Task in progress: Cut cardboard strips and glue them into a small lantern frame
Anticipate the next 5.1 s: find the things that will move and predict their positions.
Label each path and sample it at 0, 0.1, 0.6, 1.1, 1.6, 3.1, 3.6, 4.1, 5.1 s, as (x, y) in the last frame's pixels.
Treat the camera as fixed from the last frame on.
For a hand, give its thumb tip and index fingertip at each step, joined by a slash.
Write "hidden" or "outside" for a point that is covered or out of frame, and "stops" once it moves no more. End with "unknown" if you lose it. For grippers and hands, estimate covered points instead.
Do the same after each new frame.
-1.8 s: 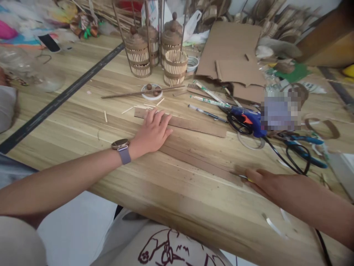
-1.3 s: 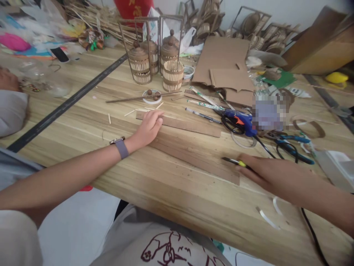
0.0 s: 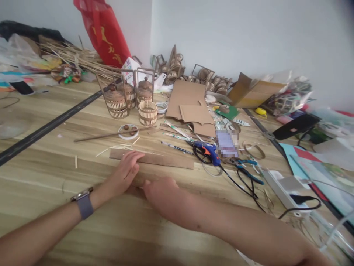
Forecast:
black and yellow utility knife: (144, 188) (161, 196) (199, 185) (204, 181) stops
long brown cardboard strip: (138, 192) (152, 196) (166, 199) (166, 201) (168, 199) (155, 203) (154, 201) (154, 203) (157, 201)
left hand: (138, 164)/(144, 156) (139, 165)/(144, 157) (142, 169)/(147, 161) (144, 169)/(146, 164) (143, 168)/(146, 165) (143, 201)/(142, 206) (145, 201)/(143, 205) (140, 202)/(142, 204) (144, 193)/(150, 195)
right hand: (161, 196)/(152, 194) (175, 201)/(165, 198) (200, 187)/(198, 183) (229, 136)/(221, 135) (232, 129)/(223, 127) (231, 141)/(226, 142) (211, 159)/(215, 165) (229, 144)/(228, 151) (225, 133)/(225, 131)

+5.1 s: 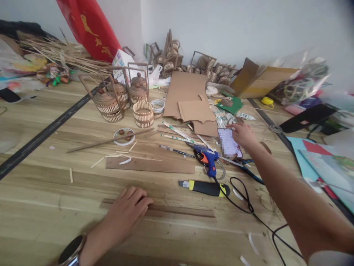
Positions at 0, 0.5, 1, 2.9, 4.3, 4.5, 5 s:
black and yellow utility knife: (205, 188) (205, 188) (205, 188) (202, 186) (208, 202) (210, 201) (211, 205)
long brown cardboard strip: (158, 208) (158, 209) (157, 208) (146, 214) (148, 208) stops
left hand: (144, 204)/(150, 204) (144, 204)/(150, 204) (144, 204)/(151, 204) outside (163, 214)/(171, 212) stops
right hand: (228, 130)/(228, 127) (226, 135)/(226, 134) (234, 139)/(235, 137) (208, 192)/(203, 181) (208, 201)/(199, 199) (209, 203)/(201, 205) (212, 203)/(205, 210)

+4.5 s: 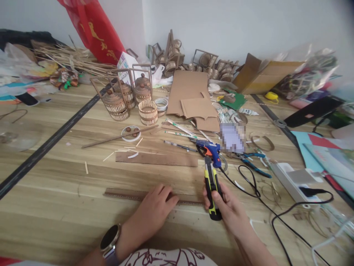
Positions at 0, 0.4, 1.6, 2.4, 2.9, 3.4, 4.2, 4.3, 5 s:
black and yellow utility knife: (212, 189) (213, 193) (213, 187) (219, 203) (222, 209) (231, 219) stops
long brown cardboard strip: (155, 197) (156, 197) (154, 191) (153, 191) (152, 191) (149, 192) stops
left hand: (168, 204)/(176, 201) (168, 203)/(175, 201) (166, 194)/(171, 193) (164, 195)/(169, 195) (163, 195)/(169, 195) (160, 193)/(171, 193) stops
right hand: (211, 190)/(204, 193) (213, 190)/(207, 198) (211, 193)/(208, 179) (223, 209)/(213, 192) (224, 214)/(212, 197) (241, 144)/(234, 140) (233, 127)/(235, 124) (239, 128)/(236, 124) (240, 153)/(231, 145)

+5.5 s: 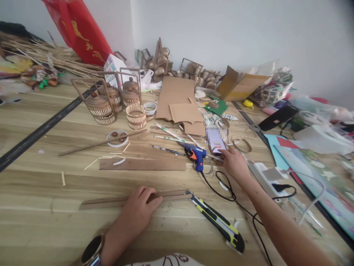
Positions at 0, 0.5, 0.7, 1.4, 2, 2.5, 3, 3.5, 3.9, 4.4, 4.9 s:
black and yellow utility knife: (217, 220) (217, 220) (217, 220) (217, 220) (217, 220) (217, 220) (217, 220) (217, 220) (217, 220) (209, 212) (205, 207)
left hand: (147, 200)/(160, 199) (147, 200)/(160, 199) (147, 201)/(161, 198) (147, 206)/(161, 200) (150, 209)/(161, 200) (148, 214)/(160, 200) (150, 215)/(161, 200) (150, 214)/(161, 199) (149, 215)/(161, 200) (150, 200)/(160, 196) (147, 197)/(162, 196)

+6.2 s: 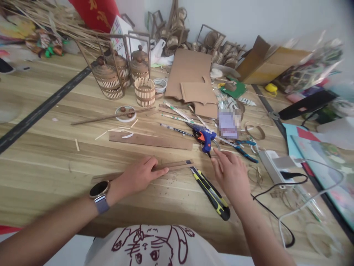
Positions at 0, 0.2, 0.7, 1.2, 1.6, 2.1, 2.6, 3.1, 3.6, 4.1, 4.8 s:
black and yellow utility knife: (211, 193) (211, 193) (211, 193) (205, 186) (204, 184) (202, 185) (205, 181) (204, 180) (203, 180) (201, 184) (195, 186)
long brown cardboard strip: (144, 172) (144, 172) (144, 172) (150, 173) (151, 173) (151, 173) (148, 191) stops
left hand: (152, 170)/(168, 170) (152, 170)/(168, 171) (152, 170)/(168, 170) (168, 172)/(163, 173) (171, 173)/(166, 176) (172, 173)/(165, 175) (177, 180)/(176, 173) (176, 179)/(195, 165) (176, 179)/(195, 166) (177, 179)/(195, 166) (173, 179)/(191, 168)
right hand: (214, 160)/(212, 151) (205, 153)/(208, 146) (206, 162)/(211, 151) (201, 188)/(203, 172) (202, 188)/(199, 172) (200, 189)/(199, 174) (204, 184)/(200, 171) (204, 183)/(200, 171) (204, 184)/(200, 172) (203, 188)/(199, 175) (197, 191)/(193, 177)

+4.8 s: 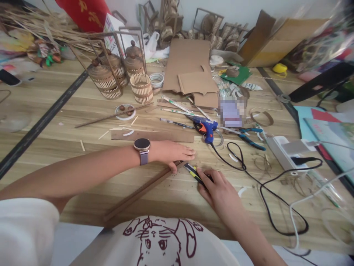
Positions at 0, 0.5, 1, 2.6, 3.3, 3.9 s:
black and yellow utility knife: (199, 177) (192, 181) (184, 185) (179, 193) (182, 164) (179, 163)
long brown cardboard strip: (150, 184) (152, 182) (155, 177) hidden (158, 158) (158, 156)
right hand: (201, 182)/(196, 169) (195, 186)/(191, 173) (185, 190)/(183, 175) (183, 196)/(176, 180) (182, 166)/(175, 156) (180, 168)/(174, 157)

